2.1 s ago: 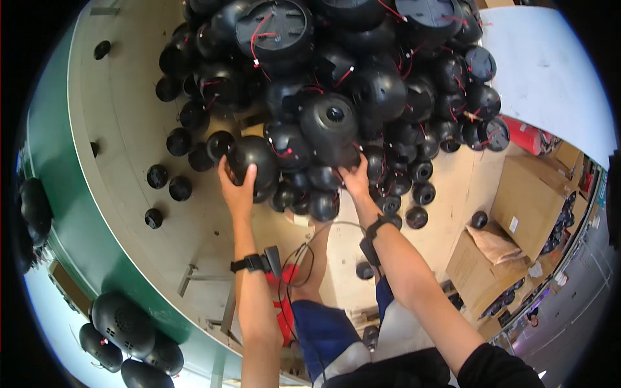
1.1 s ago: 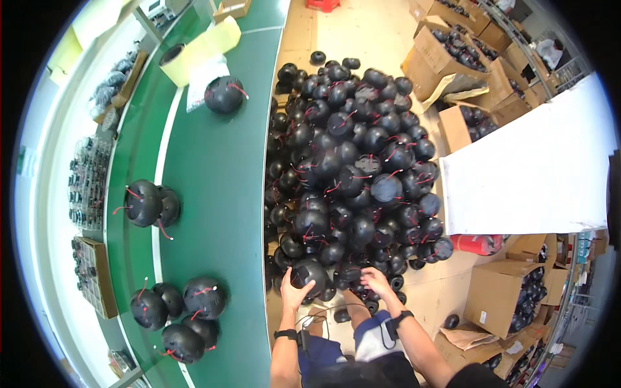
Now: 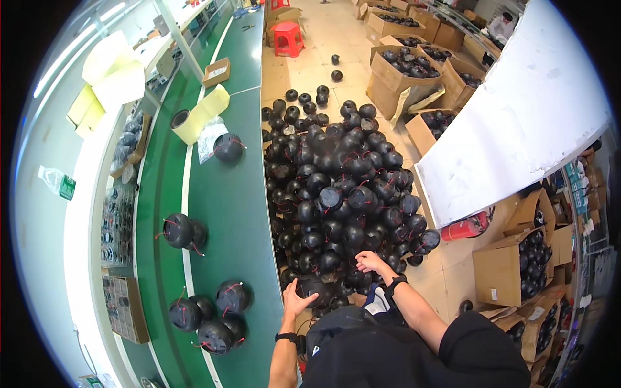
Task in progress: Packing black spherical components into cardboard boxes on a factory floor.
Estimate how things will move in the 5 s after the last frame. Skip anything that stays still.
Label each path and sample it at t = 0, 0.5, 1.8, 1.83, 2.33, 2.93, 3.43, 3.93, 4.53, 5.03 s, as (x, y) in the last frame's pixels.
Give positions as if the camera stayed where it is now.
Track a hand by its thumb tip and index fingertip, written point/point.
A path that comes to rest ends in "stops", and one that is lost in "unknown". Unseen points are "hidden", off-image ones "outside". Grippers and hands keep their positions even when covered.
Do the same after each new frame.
black spherical component: (310, 290) hidden (282, 283) (284, 282) (319, 305) (363, 334) (437, 332) (487, 335) (489, 325) (466, 338)
left hand: (317, 296)/(294, 280) (291, 292)/(266, 270) (291, 293)/(268, 270) (292, 293)/(269, 270) (331, 318)/(310, 290) (377, 335)/(345, 329) (447, 328)/(422, 339) (490, 328)/(476, 343) (492, 317)/(484, 336) (477, 337)/(463, 356)
right hand: (357, 258)/(355, 259) (390, 254)/(384, 250) (437, 377)/(441, 368) (435, 381)/(436, 375) (472, 325)/(470, 323) (484, 259)/(480, 259) (477, 246)/(473, 250) (473, 258)/(470, 260) (451, 279)/(451, 280) (461, 336)/(450, 334)

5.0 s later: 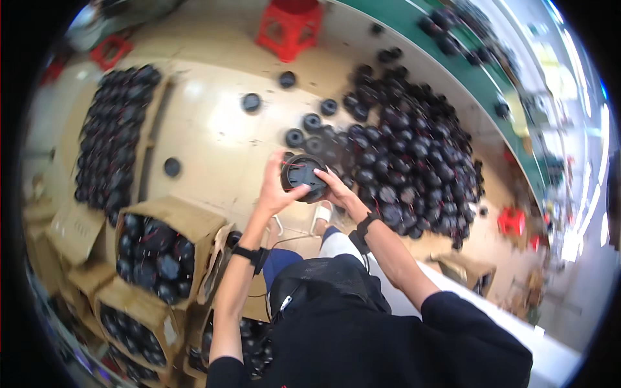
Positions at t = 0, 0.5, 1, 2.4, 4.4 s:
black spherical component: (304, 178) (405, 207) (384, 188) (356, 193) (131, 238)
black spherical component: hidden (371, 178) (371, 177) (348, 188) (135, 253)
left hand: (303, 189)/(286, 157) (241, 275)/(237, 279) (367, 194)/(361, 183) (340, 189)/(336, 191) (159, 251)/(143, 260)
right hand: (317, 171)/(312, 166) (394, 203)/(404, 204) (384, 189)/(391, 184) (365, 201)/(372, 185) (143, 238)/(142, 229)

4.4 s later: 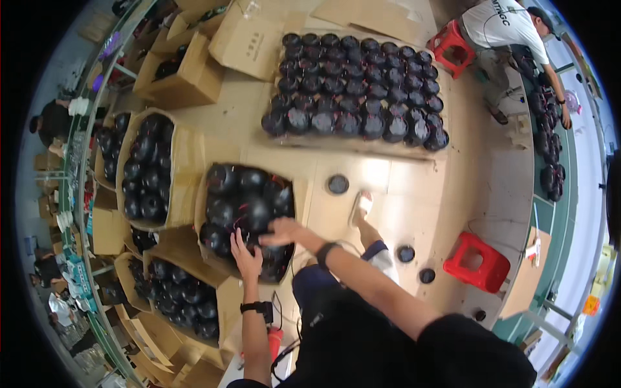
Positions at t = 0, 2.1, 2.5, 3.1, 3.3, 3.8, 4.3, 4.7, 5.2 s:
large brown cardboard box: (248, 39) (222, 20) outside (455, 114) (476, 180) (465, 298) (427, 296) (411, 260) (388, 232)
left hand: (253, 250)/(236, 233) outside outside unknown

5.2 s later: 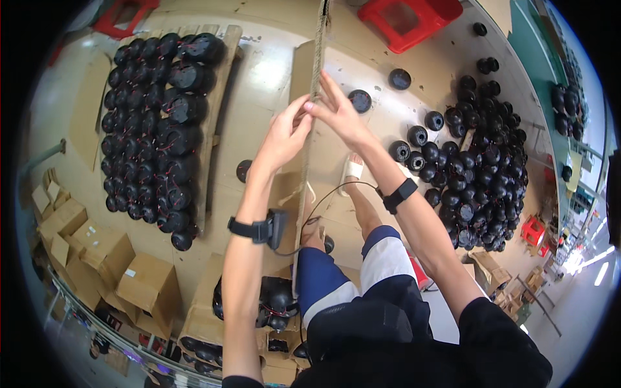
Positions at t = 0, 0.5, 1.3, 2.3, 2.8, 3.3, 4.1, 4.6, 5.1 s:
large brown cardboard box: (306, 145) (328, 145) (320, 108) (288, 117) (311, 97) (306, 113) (314, 81) (293, 97) (280, 116)
left hand: (313, 115)/(311, 97) (310, 177)/(310, 165) (146, 189)/(146, 168) (266, 178)/(260, 154) (272, 64)/(233, 33) (280, 115)/(285, 89) (237, 12)/outside (246, 22)/(242, 8) (226, 28)/(224, 20)
right hand: (306, 106)/(322, 72) (330, 143)/(341, 134) (464, 70)/(465, 73) (355, 93)/(374, 58) (377, 105)/(387, 65) (381, 88)/(399, 52) (376, 4)/outside (354, 35)/(331, 2) (307, 48)/(288, 25)

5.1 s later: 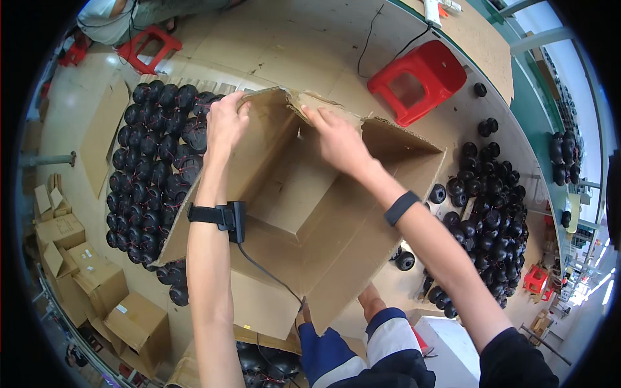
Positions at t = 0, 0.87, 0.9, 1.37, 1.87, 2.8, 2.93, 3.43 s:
large brown cardboard box: (296, 204) (309, 222) (311, 222) (312, 210) (311, 203) (340, 219) (333, 240) (314, 258)
left hand: (249, 103)/(246, 93) (307, 202)/(313, 176) (306, 201)/(312, 175) (231, 126)/(232, 113) (253, 182)/(238, 154) (374, 241)/(347, 226) (406, 179)/(373, 168) (246, 285)/(244, 288)
right hand: (326, 134)/(310, 108) (386, 143)/(380, 118) (404, 135)/(401, 102) (404, 166)/(400, 145) (367, 166)/(372, 163) (389, 345)/(392, 297) (432, 255)/(451, 196) (516, 194)/(504, 165)

